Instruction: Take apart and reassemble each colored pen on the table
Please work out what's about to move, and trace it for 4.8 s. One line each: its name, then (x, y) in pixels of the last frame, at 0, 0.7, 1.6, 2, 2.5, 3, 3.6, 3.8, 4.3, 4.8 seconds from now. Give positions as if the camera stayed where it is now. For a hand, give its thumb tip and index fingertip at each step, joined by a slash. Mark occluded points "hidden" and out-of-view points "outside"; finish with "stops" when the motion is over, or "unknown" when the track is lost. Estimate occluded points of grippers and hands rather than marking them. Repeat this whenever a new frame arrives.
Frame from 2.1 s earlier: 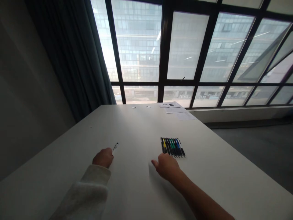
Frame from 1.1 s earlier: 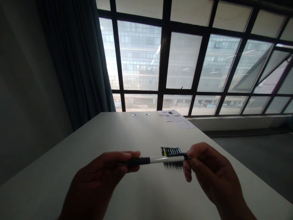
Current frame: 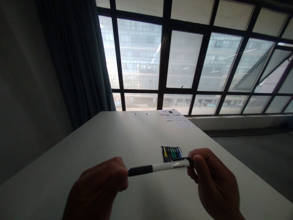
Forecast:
white pen barrel with black grip: (158, 167) (157, 170) (154, 160) (139, 180) (161, 173) (158, 176) (159, 173) (157, 172) (155, 171) (154, 173)
silver cone pen tip: hidden hidden (121, 158) (130, 155) hidden hidden hidden hidden (165, 167) hidden
left hand: (127, 166)/(120, 194) (122, 161)/(115, 199) (125, 159)/(126, 156) (131, 160)/(137, 159) (157, 181)/(160, 174) (154, 178)/(158, 178) (158, 179)/(160, 172) (156, 177)/(158, 175) (155, 174)/(156, 178) (157, 176)/(154, 180)
right hand: (195, 156)/(188, 165) (190, 159)/(194, 181) (190, 163)/(186, 162) (150, 204)/(158, 199) (162, 172)/(167, 186) (163, 175)/(169, 189) (164, 165)/(170, 185) (164, 171)/(162, 177) (164, 172)/(161, 165) (163, 172)/(160, 174)

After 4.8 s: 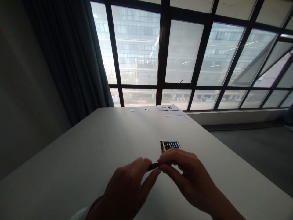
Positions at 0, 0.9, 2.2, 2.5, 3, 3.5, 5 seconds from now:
white pen barrel with black grip: (152, 167) (151, 169) (151, 164) (162, 175) (164, 180) (158, 179) (156, 180)
left hand: (155, 170)/(152, 173) (152, 169)/(149, 177) (155, 163)/(153, 166) (166, 178)/(163, 180) (167, 183)/(165, 188) (160, 177)/(159, 183) (159, 175)/(157, 181)
right hand: (162, 165)/(158, 167) (165, 167)/(158, 172) (176, 176)/(173, 173) (171, 179)/(169, 174) (172, 180)/(173, 180) (185, 173)/(188, 173) (181, 179)/(183, 183)

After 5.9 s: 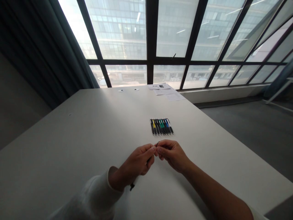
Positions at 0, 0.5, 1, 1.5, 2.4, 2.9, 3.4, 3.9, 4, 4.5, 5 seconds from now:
white pen barrel with black grip: (139, 174) (143, 162) (145, 161) (144, 166) (148, 163) (148, 163) (148, 162) (144, 150) (149, 155) (155, 166) (155, 162)
thin black ink refill: (156, 145) (172, 143) hidden hidden (157, 158) (157, 158) (157, 156) (161, 160) (168, 151) (176, 143) (166, 150)
left hand: (157, 146)/(156, 155) (152, 146)/(153, 147) (148, 147)/(146, 143) (146, 149)/(146, 149) (139, 154)/(133, 162) (141, 153)/(135, 161) (150, 158)/(143, 160) (143, 148)/(146, 151) (149, 155)/(151, 156) (156, 167)/(156, 166) (154, 165)/(154, 164)
right hand: (156, 149)/(156, 149) (172, 135)/(174, 138) (156, 155)/(157, 157) (156, 153)/(157, 156) (171, 140)/(174, 144) (165, 148)/(169, 152) (156, 160)/(160, 162) (167, 167)/(168, 169) (168, 157)/(170, 158) (173, 145)/(173, 145) (166, 154)/(165, 150)

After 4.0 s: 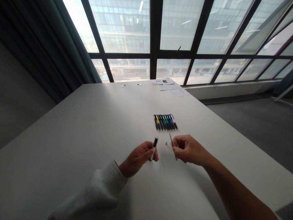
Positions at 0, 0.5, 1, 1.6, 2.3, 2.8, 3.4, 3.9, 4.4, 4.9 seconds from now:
white pen barrel with black grip: (153, 150) (160, 161) (160, 157) (159, 156) (158, 155) (159, 159) (159, 160) (159, 160) (159, 159) (158, 157)
thin black ink refill: (173, 147) (183, 138) (171, 145) (168, 143) (163, 141) hidden hidden hidden hidden hidden
left hand: (153, 150)/(156, 150) (161, 162)/(160, 161) (159, 160)/(159, 158) (158, 157)/(159, 158) (157, 155)/(160, 157) (159, 159)/(160, 161) (159, 159)/(161, 161) (159, 159)/(161, 162) (159, 158)/(160, 161) (158, 157)/(159, 159)
right hand: (172, 152)/(175, 154) (179, 140)/(179, 140) (171, 149)/(170, 145) (172, 142)/(172, 141) (175, 147)/(176, 149) (173, 141)/(171, 138) (171, 143)/(171, 140) (172, 146)/(172, 144) (170, 146)/(168, 141) (168, 143)/(167, 139)

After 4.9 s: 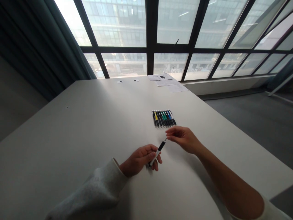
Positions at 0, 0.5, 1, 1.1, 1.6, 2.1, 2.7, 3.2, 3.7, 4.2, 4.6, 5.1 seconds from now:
white pen barrel with black grip: (157, 154) (158, 155) (157, 155) (158, 155) (157, 156) (157, 156) (157, 155) (157, 154) (156, 141) (156, 131) (156, 130) (152, 132)
silver cone pen tip: (168, 138) (170, 136) (168, 141) (168, 142) (170, 145) (170, 145) (170, 145) (171, 146) (173, 139) (175, 131) (175, 132) (169, 136)
left hand: (158, 153)/(158, 155) (159, 154)/(158, 156) (159, 153)/(159, 156) (159, 153)/(160, 157) (159, 154)/(160, 158) (159, 154)/(160, 159) (158, 153)/(159, 157) (158, 153)/(159, 156) (151, 146)/(149, 141) (138, 133)/(137, 131) (137, 131)/(136, 131) (134, 125)/(134, 125)
right hand: (167, 139)/(166, 135) (172, 139)/(170, 131) (169, 144)/(167, 138) (168, 145)/(167, 140) (171, 148)/(169, 145) (170, 149)/(170, 145) (168, 142)/(174, 151) (167, 142)/(174, 150) (170, 133)/(176, 145) (175, 133)/(175, 132) (174, 135)/(174, 132) (168, 137)/(168, 139)

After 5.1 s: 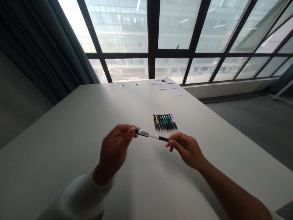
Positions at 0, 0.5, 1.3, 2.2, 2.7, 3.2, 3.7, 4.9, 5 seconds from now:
white pen barrel with black grip: (153, 136) (149, 142) (161, 129) (152, 129) (151, 129) (150, 125) (152, 122) hidden hidden
silver cone pen tip: (169, 141) (174, 136) (182, 130) (164, 136) (158, 139) (151, 135) hidden hidden hidden
left hand: (135, 129)/(135, 129) (142, 122)/(147, 127) (143, 131)/(141, 129) (148, 123)/(145, 119) (154, 127)/(150, 123) (151, 123)/(150, 120) (153, 121)/(151, 123) (163, 132)/(163, 120) (164, 132)/(163, 120)
right hand: (169, 142)/(168, 143) (155, 157)/(158, 155) (181, 132)/(182, 128) (166, 138)/(166, 145) (158, 140)/(160, 145) (157, 144)/(158, 147) (157, 145)/(158, 148) (160, 127)/(164, 118) (160, 126)/(164, 118)

